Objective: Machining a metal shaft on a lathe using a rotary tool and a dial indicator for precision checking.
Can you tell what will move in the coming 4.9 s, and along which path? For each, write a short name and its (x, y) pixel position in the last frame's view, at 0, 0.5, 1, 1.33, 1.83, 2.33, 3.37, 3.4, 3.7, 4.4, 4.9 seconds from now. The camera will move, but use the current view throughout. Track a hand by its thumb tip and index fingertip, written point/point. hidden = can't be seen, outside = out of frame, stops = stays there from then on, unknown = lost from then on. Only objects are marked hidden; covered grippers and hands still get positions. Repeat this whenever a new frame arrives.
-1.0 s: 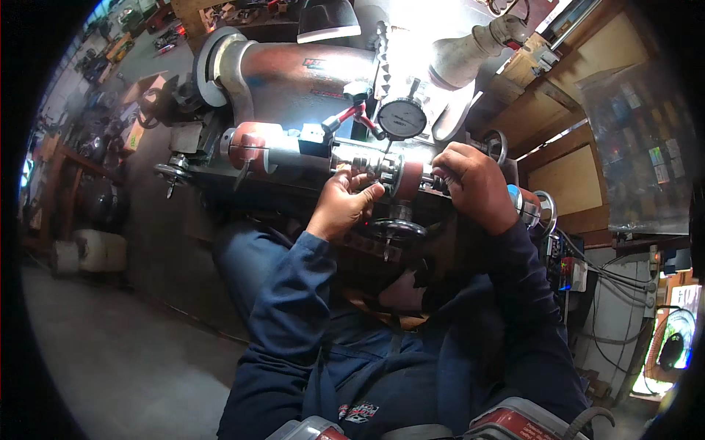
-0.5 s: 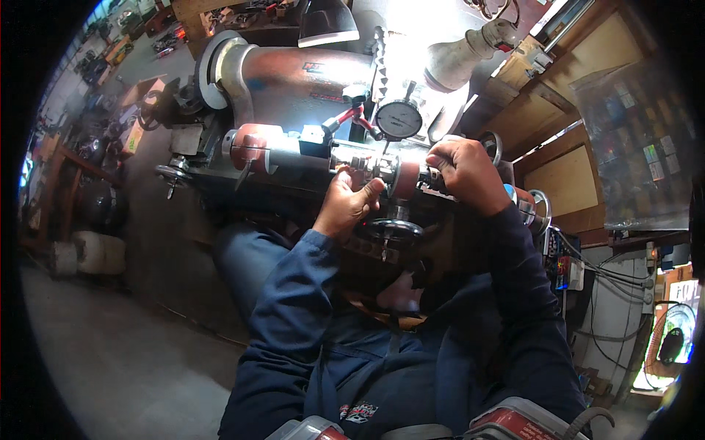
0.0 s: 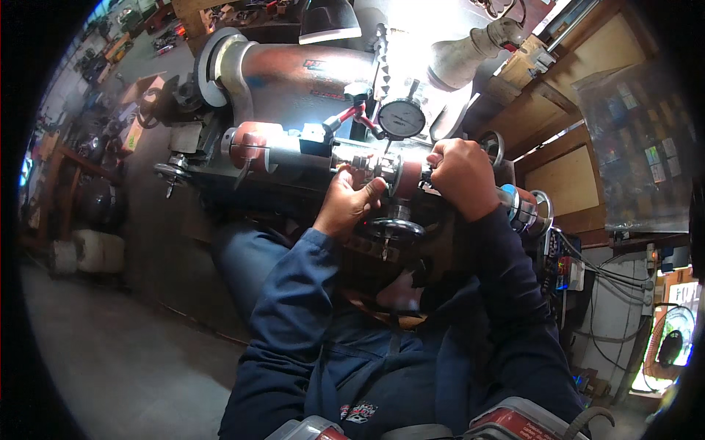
small thin metal key: (430, 165) (504, 152) hidden hidden hidden (553, 171) hidden hidden hidden (434, 168) (546, 152)
left hand: (383, 178)/(379, 160) (385, 175)/(379, 168) (368, 164)/(370, 184) (358, 160)/(366, 177) (361, 163)/(360, 174) (384, 178)/(373, 171) (386, 177)/(373, 168) (386, 177)/(373, 168) (384, 179)/(375, 170) (385, 178)/(377, 164) (382, 172)/(367, 174)
right hand: (433, 157)/(436, 157) (502, 153)/(509, 150) (540, 210)/(540, 197) (530, 221)/(529, 212) (548, 234)/(546, 231) (552, 175)/(554, 165) (436, 161)/(432, 157) (436, 162)/(432, 158) (436, 161)/(432, 155) (440, 162)/(433, 155) (542, 159)/(547, 152)

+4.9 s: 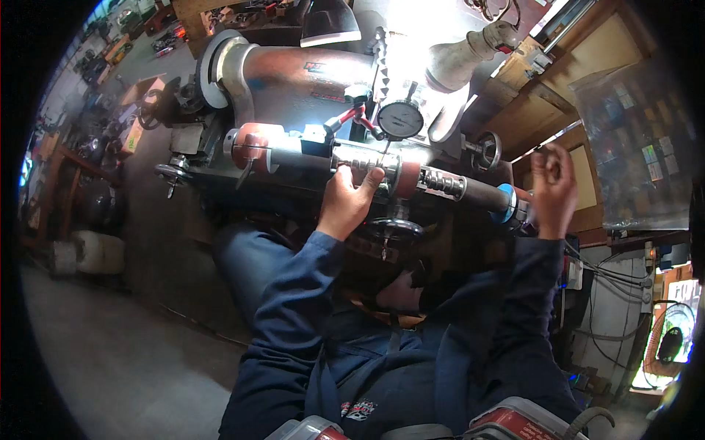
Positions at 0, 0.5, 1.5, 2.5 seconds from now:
left hand: (381, 173)/(366, 174) (361, 161)/(369, 180) (371, 168)/(366, 177) (383, 183)/(378, 171)
right hand: (538, 158)/(544, 151) (535, 210)/(531, 203) (566, 205)/(570, 202) (434, 162)/(433, 156)

